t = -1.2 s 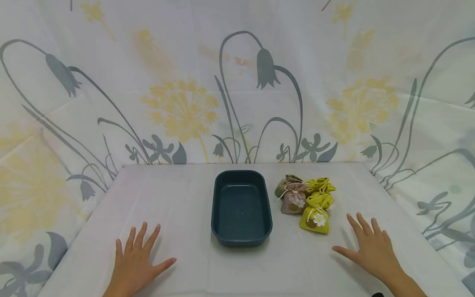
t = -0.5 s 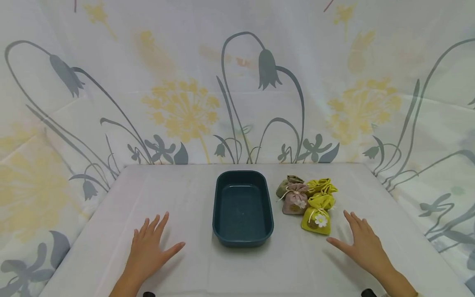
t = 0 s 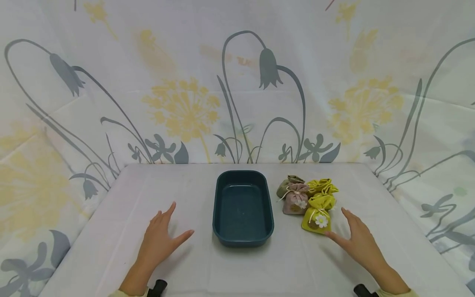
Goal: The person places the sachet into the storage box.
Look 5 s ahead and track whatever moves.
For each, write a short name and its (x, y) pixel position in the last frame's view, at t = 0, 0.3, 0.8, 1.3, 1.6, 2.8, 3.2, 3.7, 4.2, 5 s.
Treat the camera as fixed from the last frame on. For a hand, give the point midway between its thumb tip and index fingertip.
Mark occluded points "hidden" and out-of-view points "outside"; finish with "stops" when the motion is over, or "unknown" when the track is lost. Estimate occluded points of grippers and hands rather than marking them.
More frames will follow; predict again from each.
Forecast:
yellow drawstring sachet: (318, 216) (318, 216) (318, 216) (318, 216) (318, 216) (317, 221) (314, 218) (306, 211) (296, 204) (285, 197)
left hand: (187, 215) (194, 209) (203, 205) (211, 204) (213, 207) (219, 210) stops
right hand: (334, 219) (332, 216) (328, 214) (325, 210) (324, 210) (326, 210) (324, 208) (318, 199) (308, 193) (296, 187)

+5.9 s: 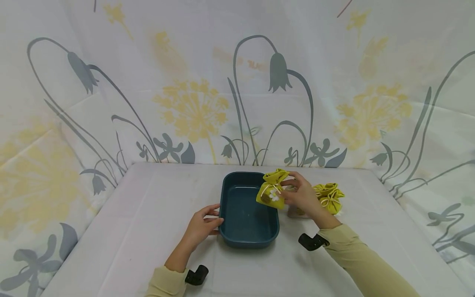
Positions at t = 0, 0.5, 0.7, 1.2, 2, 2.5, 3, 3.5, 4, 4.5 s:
yellow drawstring sachet: (272, 191) (262, 188) (258, 186) (250, 183) (241, 183) stops
right hand: (283, 181) (272, 178) (268, 176) (258, 174) (248, 174) (245, 177) (247, 175) (252, 175) (250, 182) (253, 192)

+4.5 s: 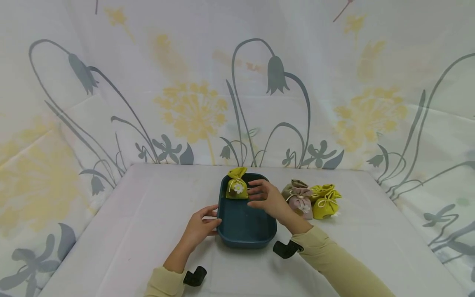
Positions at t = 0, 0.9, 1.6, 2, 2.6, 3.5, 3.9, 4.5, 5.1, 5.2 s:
right hand: (250, 192) (273, 211) (289, 221) (302, 222) (317, 221) (336, 215) (339, 211) (337, 205) (332, 203) (332, 203)

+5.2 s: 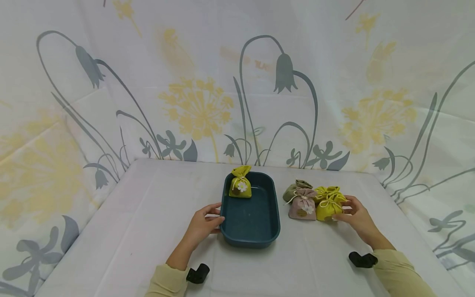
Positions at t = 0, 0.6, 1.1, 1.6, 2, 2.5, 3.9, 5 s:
yellow drawstring sachet: (329, 207) (332, 212) (336, 216) (335, 218) (329, 215) (312, 208) (276, 192) (245, 187)
right hand: (336, 205) (340, 206) (345, 211) (344, 212) (339, 208) (323, 202) (285, 185) (251, 182)

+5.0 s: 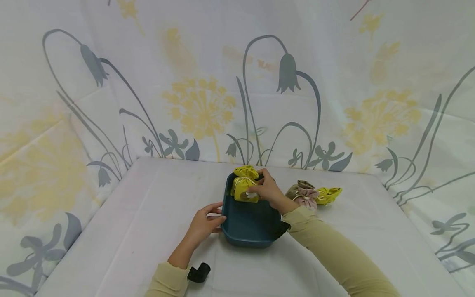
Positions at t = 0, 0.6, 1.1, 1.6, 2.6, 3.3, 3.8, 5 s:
yellow drawstring sachet: (246, 187) (238, 193) stops
right hand: (253, 182) (243, 188) (247, 189) (254, 191) (282, 202) (318, 204) (337, 200) (330, 191)

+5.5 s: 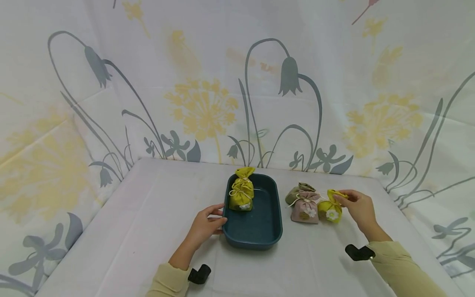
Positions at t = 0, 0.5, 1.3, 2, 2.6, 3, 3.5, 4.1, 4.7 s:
yellow drawstring sachet: (330, 209) (335, 216) (326, 225) (304, 218) (280, 210) (267, 207) (251, 210) (240, 214) (240, 215)
right hand: (336, 193) (345, 200) (338, 207) (316, 201) (289, 194) (273, 190) (254, 195) (242, 198) (250, 200)

